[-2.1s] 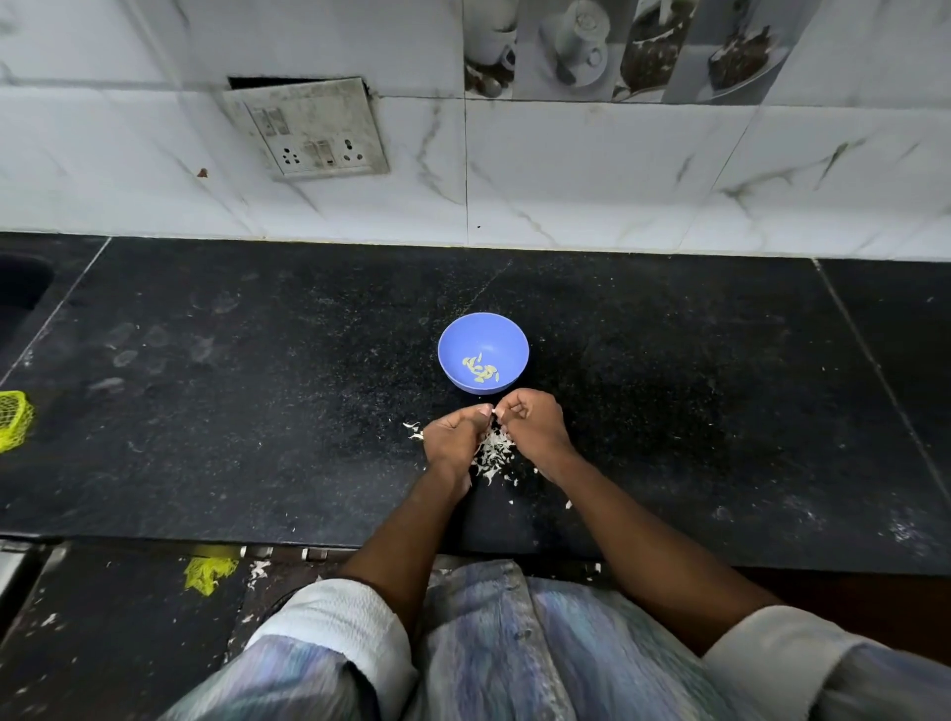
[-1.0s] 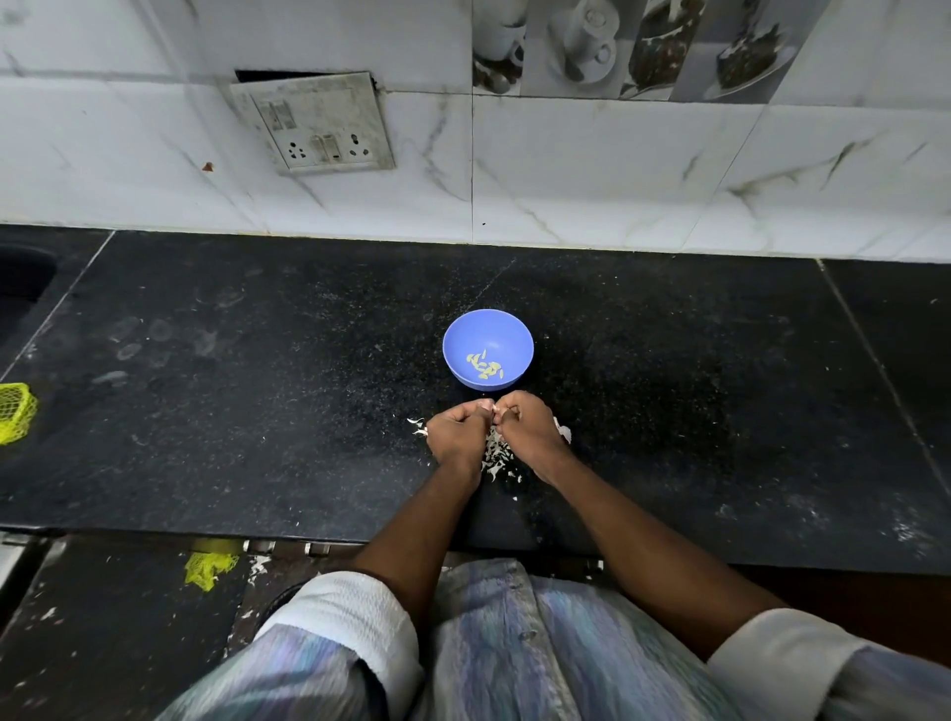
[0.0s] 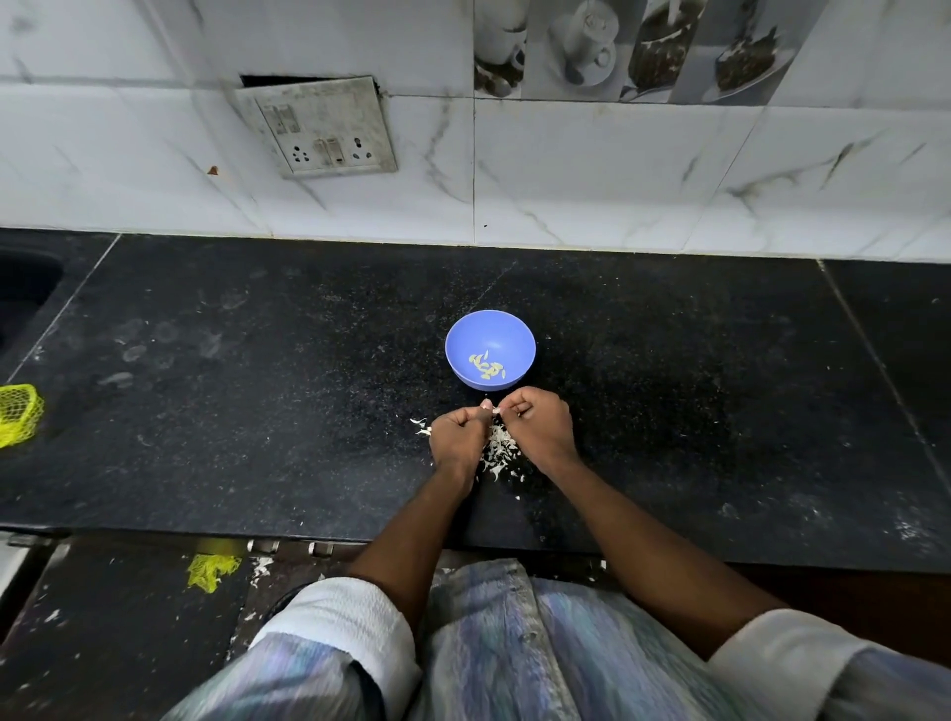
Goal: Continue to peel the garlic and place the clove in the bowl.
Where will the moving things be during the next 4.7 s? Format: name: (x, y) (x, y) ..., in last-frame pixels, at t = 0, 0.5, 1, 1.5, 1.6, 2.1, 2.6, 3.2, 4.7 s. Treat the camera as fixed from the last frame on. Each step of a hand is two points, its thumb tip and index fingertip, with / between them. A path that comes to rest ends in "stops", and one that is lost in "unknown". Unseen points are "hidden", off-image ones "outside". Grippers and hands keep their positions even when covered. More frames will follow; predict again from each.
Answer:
left hand: (488, 403)/(494, 428) (485, 408)/(494, 433) (482, 413)/(495, 433) (483, 411)/(487, 427) (493, 410)/(495, 414) (494, 407)/(500, 410) (493, 404)/(498, 412) (492, 406)/(496, 409) (494, 418)/(498, 420)

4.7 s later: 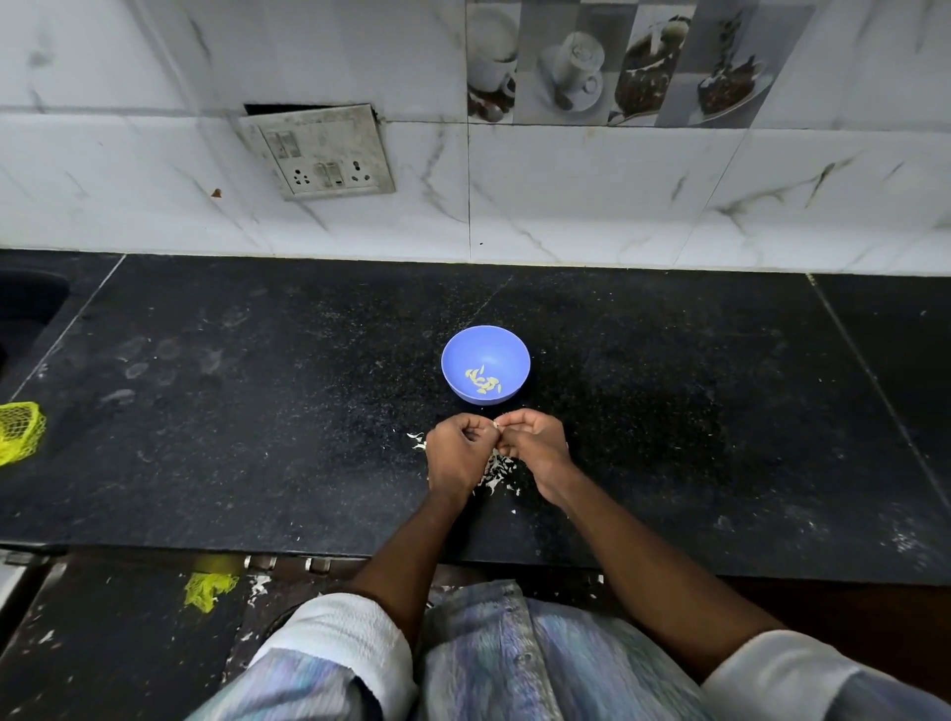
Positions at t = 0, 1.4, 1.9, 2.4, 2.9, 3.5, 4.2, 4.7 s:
right hand: (498, 437)/(497, 430) (508, 425)/(501, 427) (503, 424)/(496, 424) (509, 421)/(504, 419) (513, 418)/(506, 418) (504, 434)/(501, 425) (501, 427)/(498, 423) (498, 434)/(495, 428)

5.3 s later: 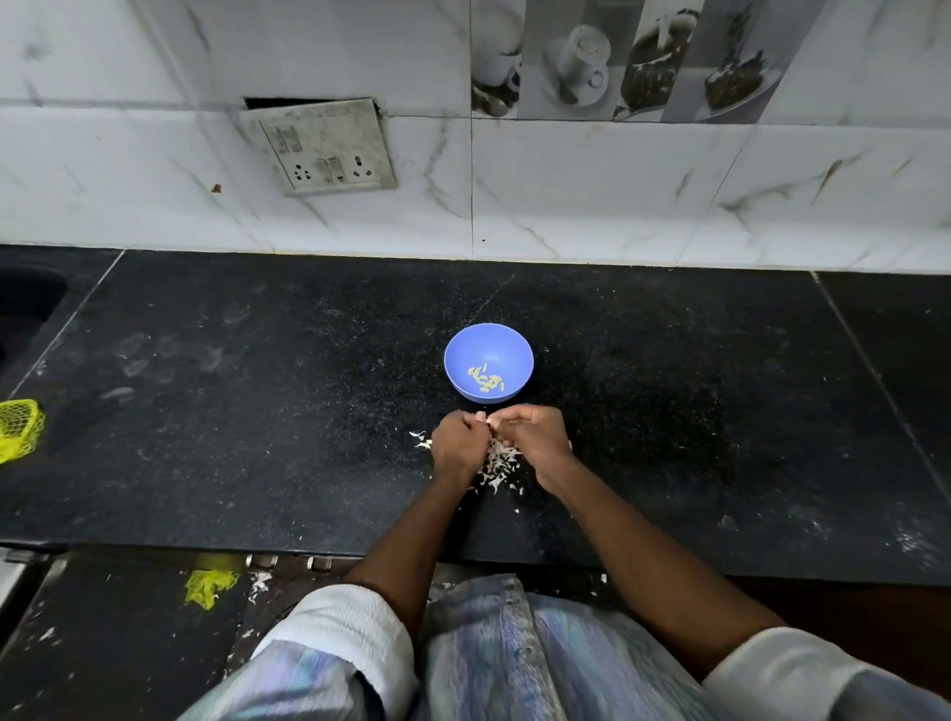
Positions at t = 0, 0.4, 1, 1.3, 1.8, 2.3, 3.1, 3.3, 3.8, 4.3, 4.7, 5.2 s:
garlic clove: (487, 419) (495, 425) (492, 416) (494, 424) (498, 427) (501, 427) (498, 430) (504, 430) (514, 421) (503, 432) (501, 430) (488, 430)
left hand: (477, 421)/(481, 435) (478, 427)/(486, 430) (485, 415)/(489, 432) (478, 432)/(489, 427) (491, 427)/(496, 427) (490, 433)/(491, 435) (487, 428)/(492, 433) (482, 418)/(476, 444) (488, 418)/(483, 440) (502, 436)/(502, 413) (480, 422)/(494, 411) (478, 428)/(492, 418)
right hand: (493, 425)/(493, 422) (499, 432)/(494, 432) (502, 413)/(496, 430) (501, 433)/(497, 426) (501, 434)/(501, 428) (506, 436)/(506, 424) (507, 435)/(505, 415) (507, 438)/(501, 425) (514, 414)/(516, 437) (508, 412)/(501, 439) (499, 431)/(506, 437) (491, 441)/(489, 438)

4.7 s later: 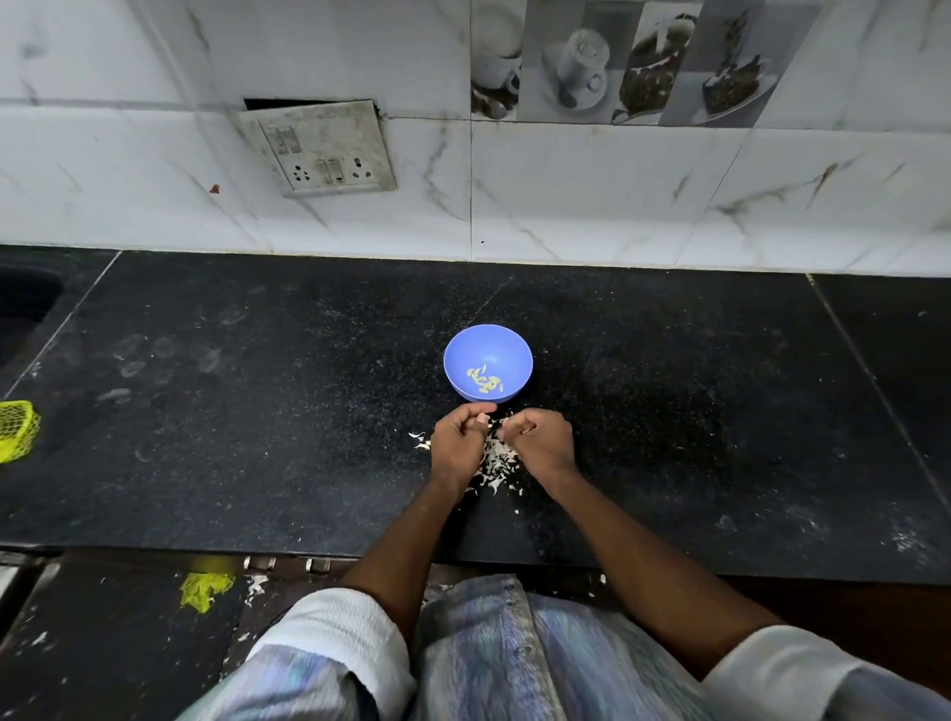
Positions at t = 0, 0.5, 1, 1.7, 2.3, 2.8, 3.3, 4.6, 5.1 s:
garlic clove: (501, 431) (488, 431) (510, 409) (507, 380) hidden hidden hidden hidden hidden
garlic clove: hidden hidden hidden hidden hidden hidden (435, 462) (452, 439) (476, 424)
left hand: (480, 423)/(494, 412) (478, 429)/(492, 419) (477, 440)/(488, 447) (465, 430)/(482, 428) (391, 450)/(406, 431) (390, 451)/(405, 439) (435, 470)/(443, 458) (441, 447)/(447, 434) (461, 431)/(473, 424)
right hand: (499, 432)/(506, 438) (491, 442)/(489, 439) (513, 408)/(525, 431) (512, 378)/(519, 399) (452, 443)/(441, 434) (452, 439)/(439, 434) (462, 441)/(448, 439) (488, 434)/(492, 442) (486, 429)/(480, 428)

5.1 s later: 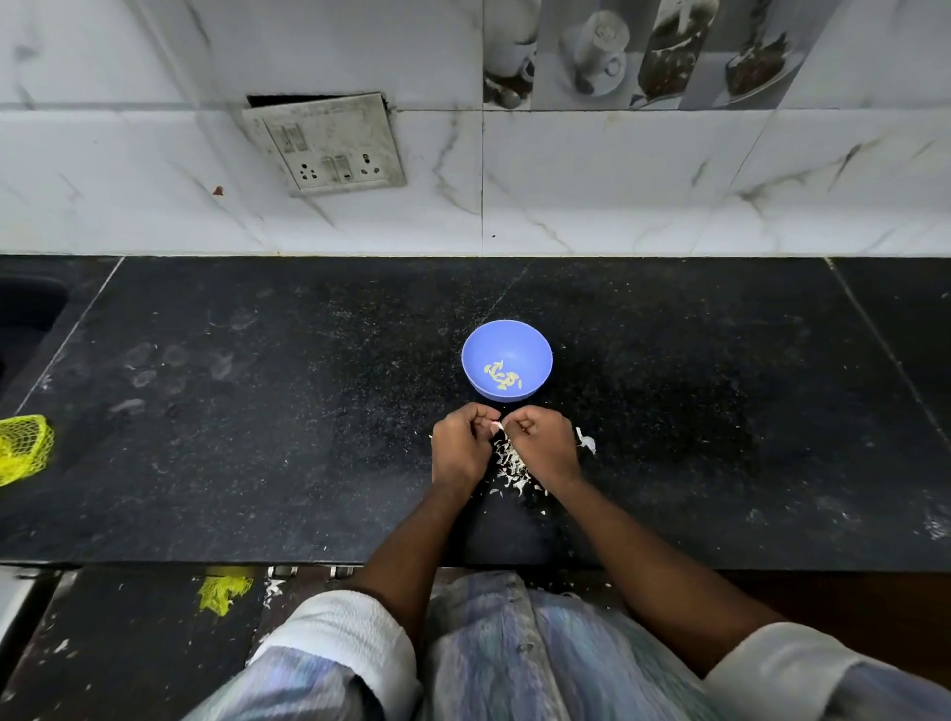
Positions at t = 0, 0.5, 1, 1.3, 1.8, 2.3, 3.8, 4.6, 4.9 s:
garlic clove: (499, 425) (510, 422) (518, 424) (515, 426) (530, 432) (516, 426) (516, 422) (528, 412) (521, 417)
left hand: (485, 432)/(497, 425) (494, 416)/(501, 417) (516, 430)/(518, 422) (499, 422)/(506, 417) (532, 439)/(529, 433) (518, 434)/(514, 431) (499, 430)/(514, 419) (486, 410)/(490, 420) (519, 423)/(516, 419)
right hand: (510, 430)/(504, 429) (521, 432)/(514, 432) (518, 430)/(521, 437) (519, 433)/(526, 443) (533, 437)/(533, 438) (530, 421)/(519, 438) (529, 426)/(525, 428) (537, 415)/(536, 418) (535, 419)/(531, 423)

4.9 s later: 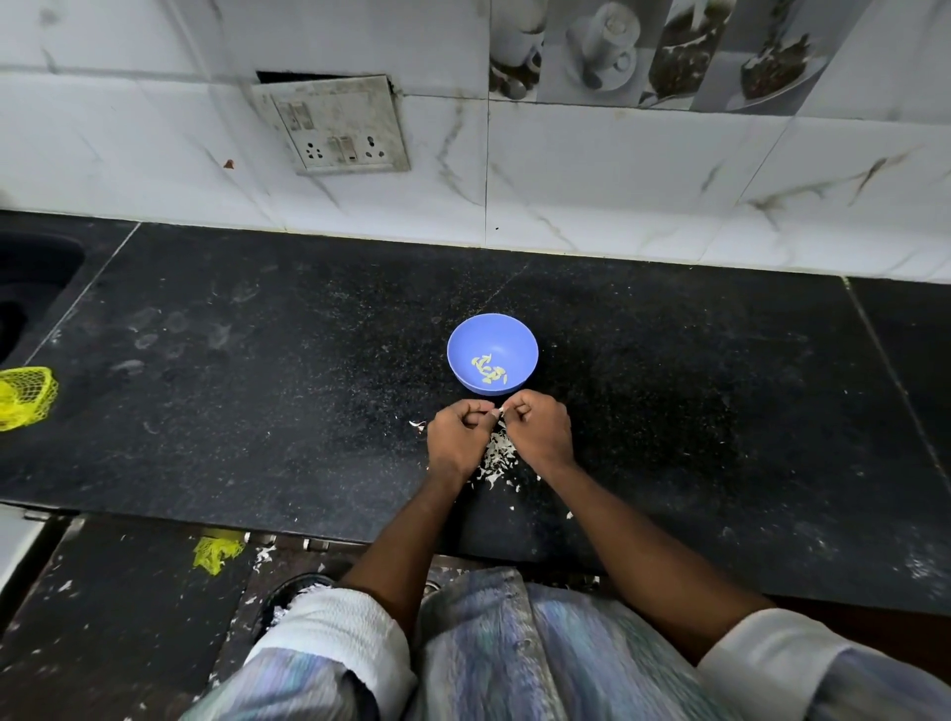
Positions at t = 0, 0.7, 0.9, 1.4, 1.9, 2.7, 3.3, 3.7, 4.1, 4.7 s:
left hand: (494, 417)/(492, 413) (485, 422)/(494, 420) (483, 422)/(493, 419) (488, 420)/(495, 419) (487, 418)/(495, 420) (490, 418)/(487, 401) (482, 422)/(491, 411) (475, 445)/(480, 432) (480, 422)/(478, 421) (496, 422)/(478, 415)
right hand: (511, 415)/(507, 418) (488, 419)/(497, 424) (487, 417)/(496, 428) (493, 419)/(500, 429) (503, 418)/(499, 424) (498, 413)/(498, 409) (494, 417)/(505, 427) (513, 421)/(506, 427) (506, 417)/(502, 420) (500, 411)/(495, 414)

